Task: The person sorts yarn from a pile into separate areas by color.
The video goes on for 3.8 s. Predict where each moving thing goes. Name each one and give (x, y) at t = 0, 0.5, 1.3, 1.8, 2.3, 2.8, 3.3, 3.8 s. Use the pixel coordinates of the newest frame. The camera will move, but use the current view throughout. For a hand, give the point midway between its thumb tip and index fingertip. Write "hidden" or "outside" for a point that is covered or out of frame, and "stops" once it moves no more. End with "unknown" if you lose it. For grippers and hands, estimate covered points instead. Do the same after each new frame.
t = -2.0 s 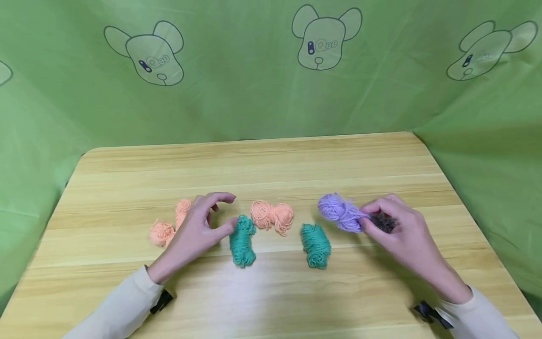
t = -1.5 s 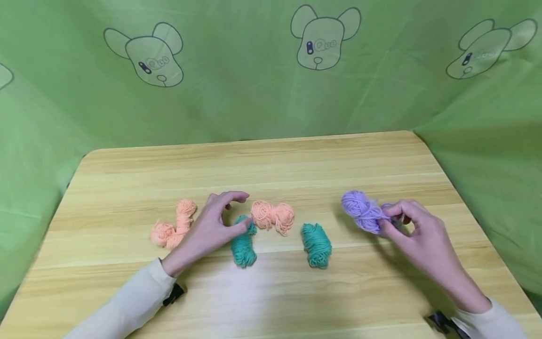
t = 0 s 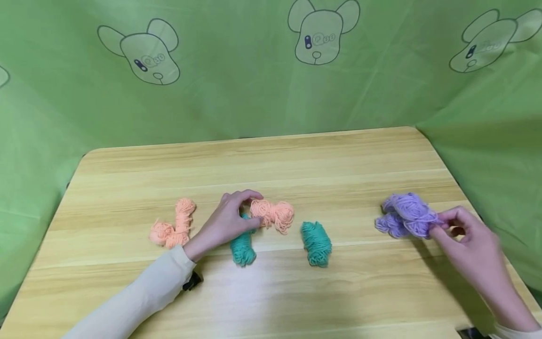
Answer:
purple yarn bundle: (416, 215) (430, 219) (415, 222) stops
peach yarn bundle: (273, 214) (272, 215) (267, 211) (264, 206) (255, 204) (240, 205) (231, 203) (217, 205)
left hand: (276, 209) (274, 211) (267, 206) (264, 203) (255, 200) (240, 203) (231, 202) (216, 206)
right hand: (442, 225) (445, 232) (432, 234) (440, 228) (442, 223) (437, 217) (429, 211) (413, 208)

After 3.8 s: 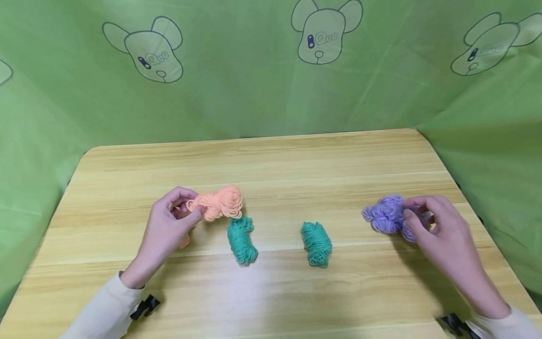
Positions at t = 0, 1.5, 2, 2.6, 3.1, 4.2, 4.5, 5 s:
peach yarn bundle: (218, 203) (179, 214) (171, 219) (165, 217) (164, 223) stops
teal yarn bundle: (317, 245) (317, 245) (315, 245) (314, 247) (314, 246) (304, 239) (302, 231) (296, 216)
left hand: (217, 205) (177, 214) (168, 219) (166, 208) (165, 207) (171, 211) (183, 214) (210, 220)
right hand: (414, 209) (338, 231) (328, 239) (326, 239) (326, 239) (320, 231) (319, 223) (315, 208)

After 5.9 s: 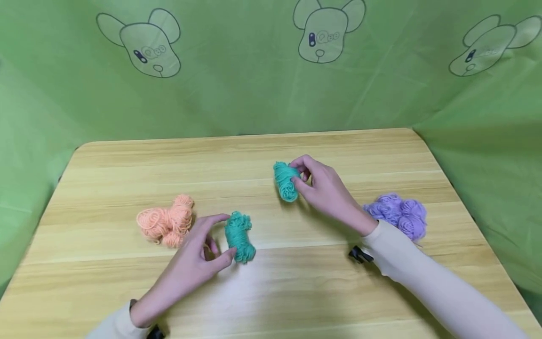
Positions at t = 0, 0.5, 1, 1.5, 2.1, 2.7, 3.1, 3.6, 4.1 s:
teal yarn bundle: (286, 181) (287, 171) (285, 168) (285, 164) stops
curved teal yarn bundle: (239, 237) (239, 238) (240, 239) (242, 241) (246, 244) (248, 241) (250, 222) (251, 195) (252, 179)
left hand: (247, 234) (255, 238) (256, 241) (254, 242) (255, 245) (255, 242) (257, 225) (257, 199) (260, 182)
right hand: (305, 174) (305, 163) (304, 160) (305, 156) (309, 158) (316, 171) (327, 199) (331, 222) (335, 237)

